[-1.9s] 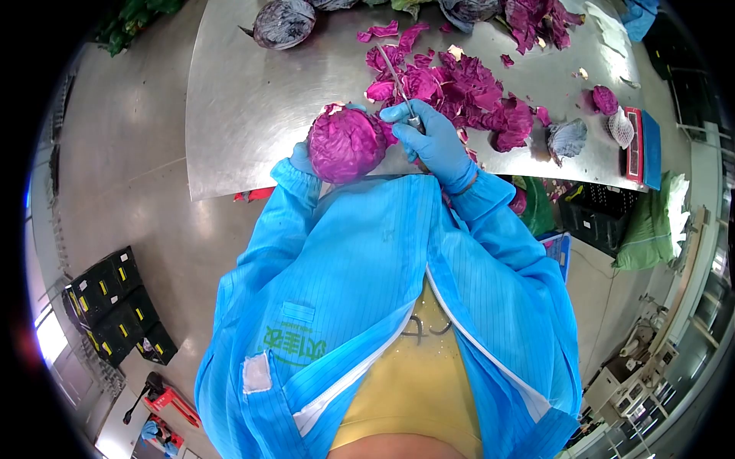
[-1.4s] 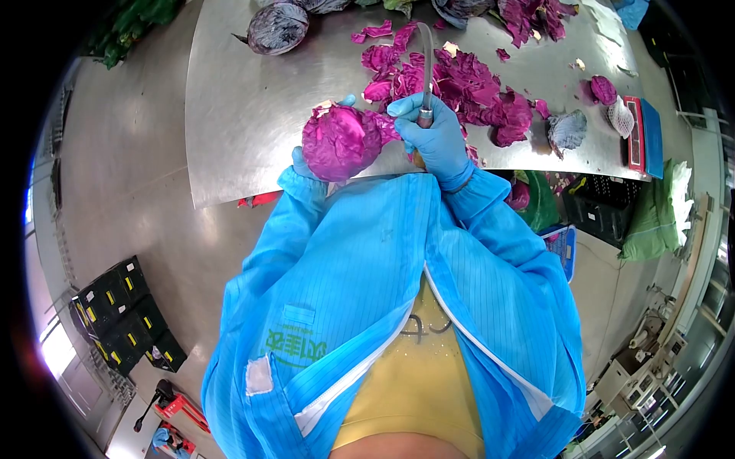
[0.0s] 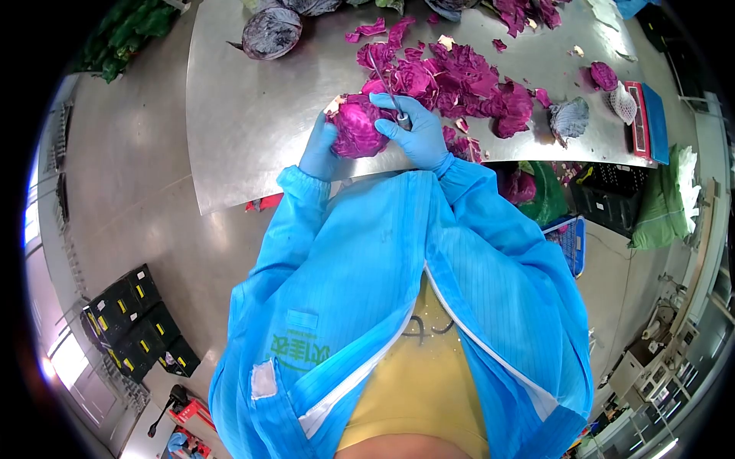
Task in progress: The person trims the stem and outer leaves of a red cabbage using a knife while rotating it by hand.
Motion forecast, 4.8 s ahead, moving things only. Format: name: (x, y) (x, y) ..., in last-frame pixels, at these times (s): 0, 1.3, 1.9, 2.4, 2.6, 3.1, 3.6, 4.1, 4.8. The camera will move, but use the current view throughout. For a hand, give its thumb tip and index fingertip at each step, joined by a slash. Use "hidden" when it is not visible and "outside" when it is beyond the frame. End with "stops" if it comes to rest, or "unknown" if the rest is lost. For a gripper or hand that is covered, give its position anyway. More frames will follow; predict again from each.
peeled red cabbage: (357, 126) (352, 131) (353, 136) (353, 128) (369, 121) (371, 121) (357, 122) (350, 117) (351, 120)
curved knife with wooden handle: (397, 109) (439, 103) (388, 127) (413, 114) (420, 108) (410, 134) (404, 109) (395, 114) (399, 110)
left hand: (329, 118)/(349, 98) (349, 146)/(337, 109) (347, 151)/(349, 113) (336, 136)/(350, 109) (326, 118)/(348, 98) (344, 129)/(357, 99) (334, 120)/(350, 102) (319, 111)/(350, 98) (324, 114)/(347, 104)
right hand: (377, 125)/(378, 100) (414, 106)/(421, 106) (376, 134)/(374, 118) (390, 125)/(399, 91) (402, 111)/(394, 90) (397, 120)/(386, 123) (378, 125)/(385, 107) (369, 141)/(382, 114) (377, 122)/(385, 124)

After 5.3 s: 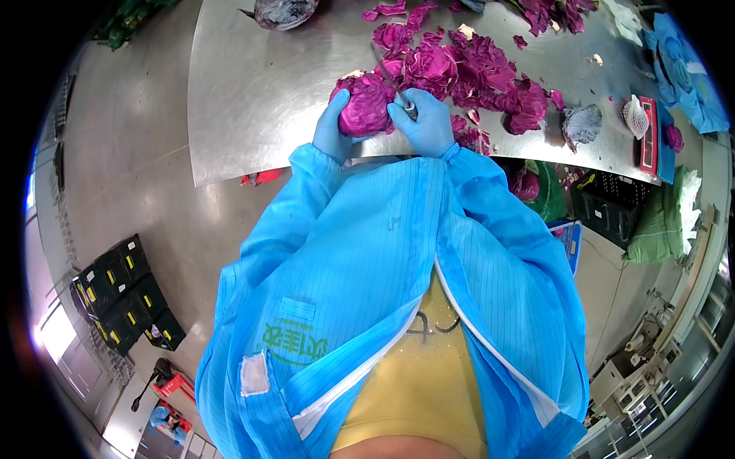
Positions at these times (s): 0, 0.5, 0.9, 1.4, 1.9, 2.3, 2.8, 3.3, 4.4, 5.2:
peeled red cabbage: (363, 103) (369, 111) (360, 115) (334, 117) (337, 110) (349, 108) (353, 104) (356, 105) (350, 105) (336, 107)
curved knife with wooden handle: (405, 102) (406, 101) (393, 106) (362, 105) (360, 99) (372, 90) (379, 86) (395, 73) (370, 104) (383, 96)
left hand: (337, 90)/(357, 85) (342, 88)/(368, 99) (330, 102)/(350, 112) (361, 149)/(295, 102) (363, 123)/(319, 87) (369, 121)/(347, 84) (371, 117)/(352, 80) (372, 119)/(349, 82) (370, 123)/(337, 78) (362, 122)/(304, 80)
right hand: (388, 108)/(399, 105) (386, 114)/(384, 86) (372, 116)/(375, 91) (345, 123)/(352, 110) (347, 111)/(355, 103) (358, 103)/(366, 98) (363, 99)/(371, 93) (375, 87)/(382, 81) (365, 112)/(373, 103) (358, 120)/(374, 96)

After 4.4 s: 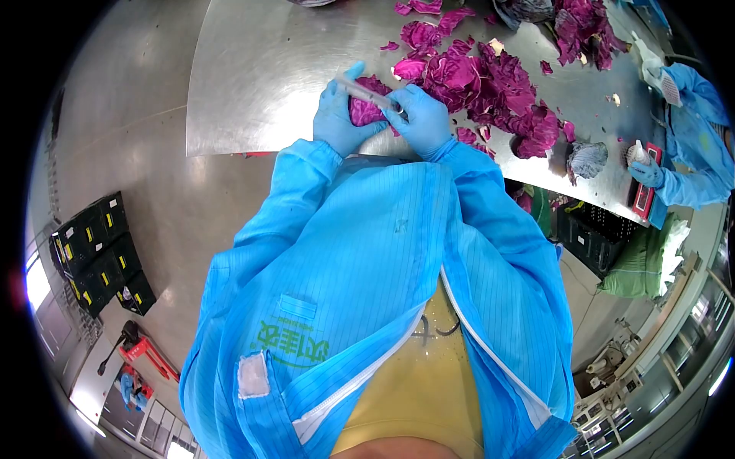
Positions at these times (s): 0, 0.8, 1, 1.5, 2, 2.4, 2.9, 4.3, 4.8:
peeled red cabbage: (367, 101) (353, 101) (353, 106) (353, 103) (352, 97) (353, 97) (352, 97) (373, 116) (377, 122)
curved knife with wooden handle: (388, 104) (404, 99) (397, 96) (388, 97) (401, 74) (377, 77) (384, 89) (397, 103) (402, 116)
left hand: (383, 123)/(359, 70) (377, 121)/(325, 65) (374, 123)/(326, 71) (370, 110)/(329, 71) (358, 92)/(326, 70) (361, 89)/(331, 69) (362, 92)/(333, 69) (375, 107)/(362, 85) (386, 120)/(369, 92)
right hand: (382, 112)/(392, 103) (374, 118)/(393, 96) (374, 117)/(385, 96) (374, 107)/(381, 89) (373, 94)/(392, 69) (372, 90)/(377, 74) (376, 94)/(381, 76) (386, 121)/(391, 107) (390, 126)/(397, 116)

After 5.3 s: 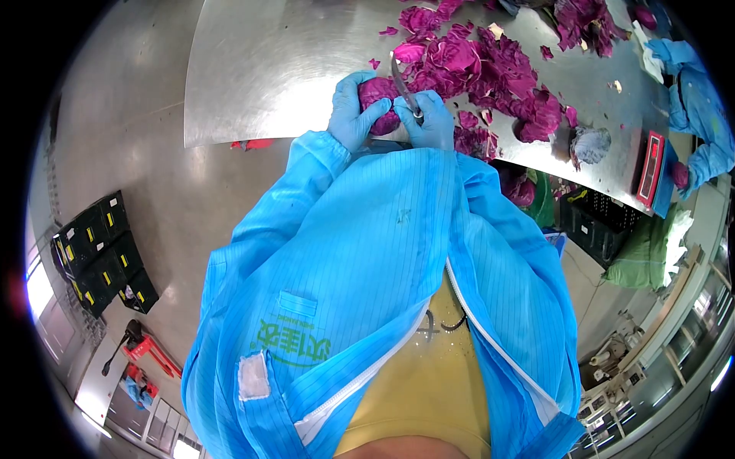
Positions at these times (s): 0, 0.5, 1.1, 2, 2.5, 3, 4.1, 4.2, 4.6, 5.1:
curved knife with wooden handle: (411, 103) (417, 102) (396, 83) (465, 73) (413, 87) (399, 98) (429, 104) (435, 107) (439, 107) (462, 105)
left hand: (384, 105)/(367, 75) (379, 95)/(367, 75) (355, 80)/(365, 75) (385, 134)/(355, 78) (382, 134)/(355, 79) (391, 132)/(363, 79) (401, 131)/(370, 75) (402, 130)/(371, 75) (399, 131)/(368, 76) (390, 128)/(358, 77)
right hand: (397, 107)/(405, 101) (394, 115)/(399, 105) (374, 107)/(387, 77) (443, 75)/(454, 73) (389, 109)/(391, 84) (384, 109)/(390, 90) (401, 110)/(404, 105) (407, 108)/(409, 105) (410, 111)/(422, 85) (437, 98)/(438, 95)

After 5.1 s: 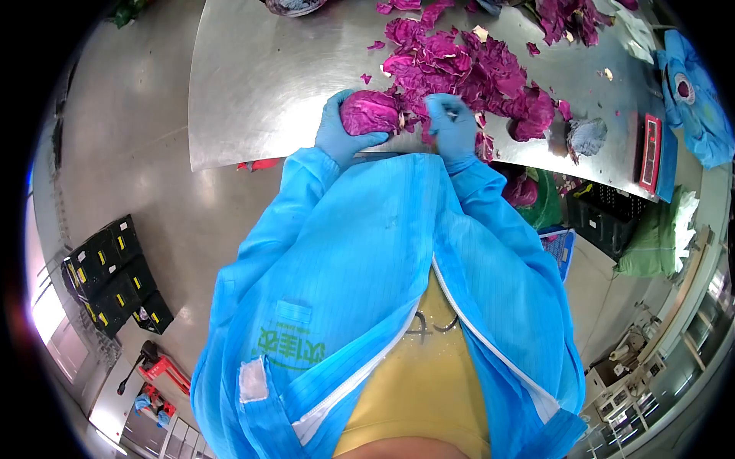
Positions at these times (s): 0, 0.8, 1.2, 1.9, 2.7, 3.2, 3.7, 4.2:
curved knife with wooden handle: (452, 110) (429, 106) (404, 118) (396, 100) (405, 101) (412, 105) (435, 101) (403, 100)
left hand: (385, 140)/(350, 93) (382, 140)/(349, 93) (382, 136)/(350, 93) (370, 108)/(352, 102) (368, 97)/(355, 102) stops
right hand: (427, 105)/(428, 103) (399, 114)/(405, 105) (388, 128)/(394, 107) (383, 113)/(390, 96) (385, 110)/(398, 104) (389, 115)/(400, 109) (413, 103)/(421, 96) (385, 108)/(396, 98)

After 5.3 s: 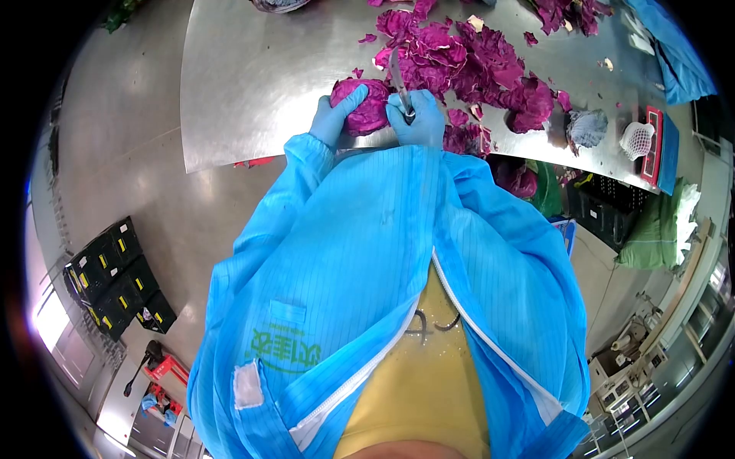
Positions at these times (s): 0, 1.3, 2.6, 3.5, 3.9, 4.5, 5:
curved knife with wooden handle: (405, 103) (399, 103) (376, 83) (393, 64) (383, 64) (394, 60) (399, 56)
left hand: (362, 88)/(346, 99) (364, 90)/(345, 100) (357, 87)/(347, 96) (355, 81)/(355, 90) (358, 79)/(341, 86) (371, 70)/(368, 63) (373, 70)/(372, 63)
right hand: (387, 108)/(398, 103) (376, 105)/(388, 98) (376, 94)/(382, 77) (373, 98)/(379, 71) (375, 86)/(381, 69) (380, 69)/(388, 60) (385, 80)/(385, 64)

